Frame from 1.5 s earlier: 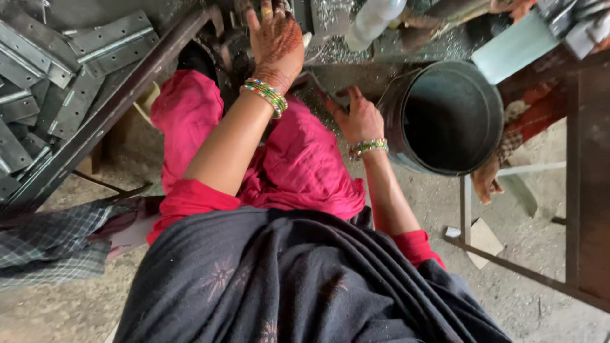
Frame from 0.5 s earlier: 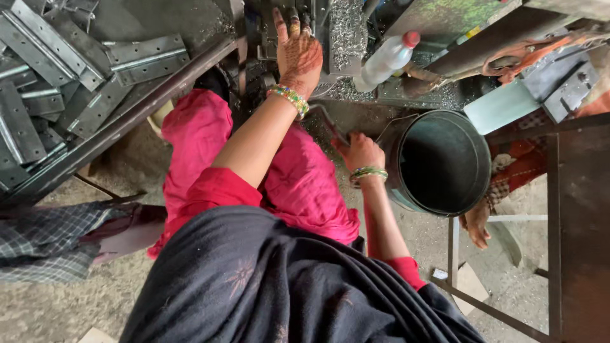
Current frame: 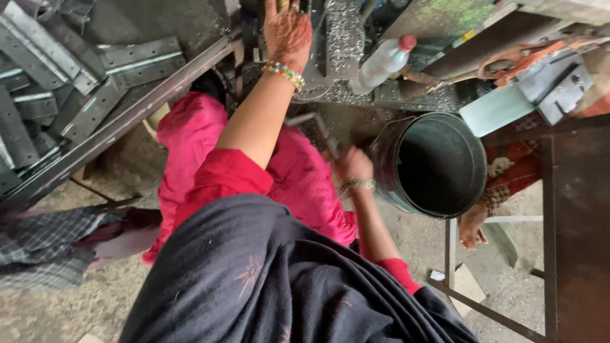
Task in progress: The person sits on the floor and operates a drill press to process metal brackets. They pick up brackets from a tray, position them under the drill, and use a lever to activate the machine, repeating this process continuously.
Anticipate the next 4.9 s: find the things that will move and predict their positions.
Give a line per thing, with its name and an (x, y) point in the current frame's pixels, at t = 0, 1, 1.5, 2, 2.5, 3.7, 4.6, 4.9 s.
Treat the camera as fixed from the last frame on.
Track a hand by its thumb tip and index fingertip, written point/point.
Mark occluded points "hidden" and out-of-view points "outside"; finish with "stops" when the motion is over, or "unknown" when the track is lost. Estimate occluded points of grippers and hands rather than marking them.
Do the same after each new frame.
steel hinge bracket: (143, 62) (148, 59) (246, 41) (301, 55) (301, 29) outside (312, 40) (303, 46)
left hand: (299, 18)/(295, 10) (132, 68)/(130, 37) (228, 31)/(230, 45) (307, 86)/(303, 81) (305, 61)/(298, 57) (303, 16)/(298, 10) (320, 78)/(313, 78) (309, 76)/(302, 74)

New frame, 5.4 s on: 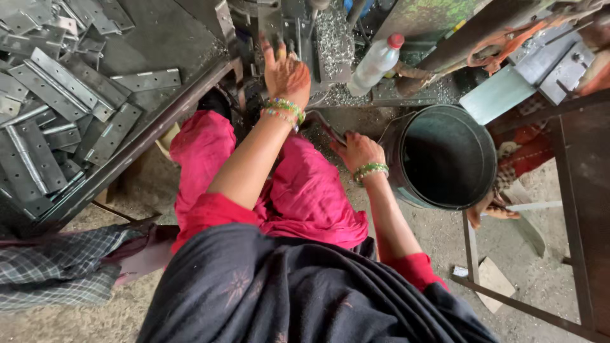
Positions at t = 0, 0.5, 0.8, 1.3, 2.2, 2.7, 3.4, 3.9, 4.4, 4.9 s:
steel hinge bracket: (293, 40) (294, 25) (297, 13) (292, 4) hidden hidden hidden hidden hidden hidden
steel hinge bracket: (148, 81) (148, 81) (148, 81) (148, 81) (146, 80) (144, 49) (293, 65) (295, 49) (298, 50) (287, 45)
left hand: (301, 78)/(294, 72) (303, 56)/(295, 57) (301, 39)/(292, 36) (295, 31)/(289, 20) (125, 61)/(112, 59) (158, 57)/(157, 64) (310, 89)/(307, 90) (306, 77)/(305, 79) (315, 79)/(312, 86) (289, 55)/(296, 45)

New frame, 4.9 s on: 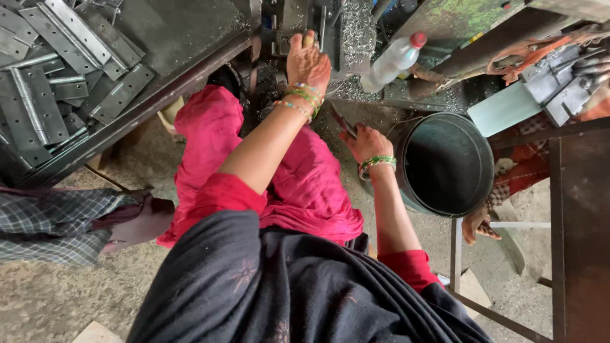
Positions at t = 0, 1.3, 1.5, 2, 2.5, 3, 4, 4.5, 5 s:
bent metal drill press lever: (336, 113) (331, 126) (334, 128) (333, 121) (332, 122) (326, 116) (327, 117) (324, 120) (328, 128)
steel hinge bracket: (316, 27) (318, 11) (322, 8) outside outside (304, 16) (301, 40) (301, 50) (309, 39)
left hand: (308, 43)/(317, 35) (325, 42)/(318, 43) (324, 37)/(316, 42) (318, 8)/(309, 14) (318, 8)/(310, 11) (306, 50)/(299, 43) (316, 67)/(310, 60) (311, 82)/(304, 56) (315, 73)/(308, 52)
right hand: (340, 137)/(357, 137) (335, 148)/(348, 149) (337, 153)/(350, 154) (335, 147)/(349, 149) (334, 148)/(348, 148) (332, 140)/(347, 138) (329, 141)/(344, 140) (327, 142)/(342, 141) (324, 150)/(336, 152)

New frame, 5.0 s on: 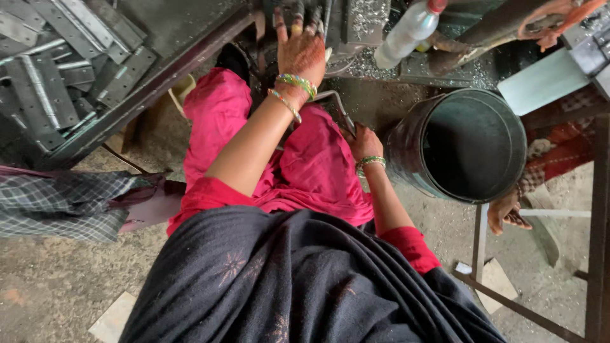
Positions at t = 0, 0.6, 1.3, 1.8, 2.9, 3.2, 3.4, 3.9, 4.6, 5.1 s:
bent metal drill press lever: (341, 107) (337, 109) (333, 104) (336, 112) (341, 89) (336, 97) (333, 102) (337, 88) (346, 97) (342, 108)
steel hinge bracket: (316, 14) (309, 12) outside outside hidden hidden hidden hidden hidden hidden
steel hinge bracket: hidden hidden hidden hidden hidden hidden outside (142, 2) (318, 29) (322, 17)
left hand: (324, 49)/(316, 28) (319, 37)/(313, 33) (316, 14)/(314, 11) outside outside outside outside (147, 13)/outside (334, 70)/(325, 49) (326, 45)/(322, 45)
right hand: (338, 130)/(351, 131) (338, 134)/(352, 131) (333, 128)/(350, 124) (338, 137)/(352, 132) (362, 102)/(378, 108) (358, 110)/(374, 110) (355, 111)/(374, 119) (356, 99)/(376, 106) (354, 119)/(367, 111) (348, 135)/(362, 133)

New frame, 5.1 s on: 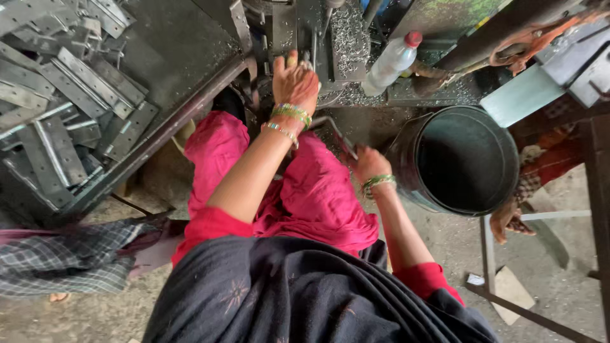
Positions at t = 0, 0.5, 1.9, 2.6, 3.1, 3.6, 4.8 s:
bent metal drill press lever: (335, 131) (335, 126) (331, 133) (330, 131) (331, 129) (321, 128) (317, 140)
steel hinge bracket: (308, 50) (309, 30) (301, 12) (288, 1) (294, 5) (288, 8) (286, 7)
left hand: (314, 75)/(311, 74) (315, 63)/(311, 68) (304, 32)/(300, 29) (295, 32)/(291, 32) (301, 33)/(296, 33) (298, 35)/(291, 31) (289, 35)/(285, 34)
right hand: (344, 156)/(358, 153) (346, 151)/(361, 154) (341, 155)/(355, 155) (337, 159)/(351, 156) (337, 155)/(352, 155) (328, 154)/(344, 156) (324, 161)/(338, 162)

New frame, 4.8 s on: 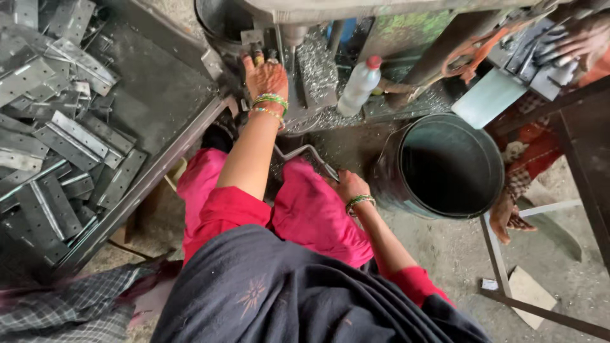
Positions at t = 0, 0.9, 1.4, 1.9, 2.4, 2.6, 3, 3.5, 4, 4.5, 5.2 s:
bent metal drill press lever: (316, 156) (320, 146) (318, 148) (321, 151) (320, 150) (320, 156) (318, 152) (320, 154) (319, 153) (302, 145) (312, 144)
steel hinge bracket: (273, 44) (294, 67) (280, 86) (282, 79) (283, 82) (283, 83) (276, 74) (279, 57) (273, 38) (254, 48) hidden
left hand: (279, 66)/(274, 66) (308, 86)/(302, 88) (297, 115)/(290, 112) (294, 109)/(289, 99) (292, 112)/(287, 110) (295, 115)/(286, 109) (287, 101)/(280, 105) (291, 88)/(286, 88) (280, 66)/(276, 65) (263, 77)/(254, 63) (149, 131)/(146, 134)
right hand: (326, 174)/(340, 174) (327, 164)/(340, 163) (325, 167)/(341, 162) (329, 171)/(344, 171) (328, 171)/(342, 172) (329, 176)/(344, 177) (329, 172)/(343, 170) (331, 172)/(343, 172) (328, 175)/(342, 175) (324, 146)/(333, 139) (330, 138)/(347, 140)

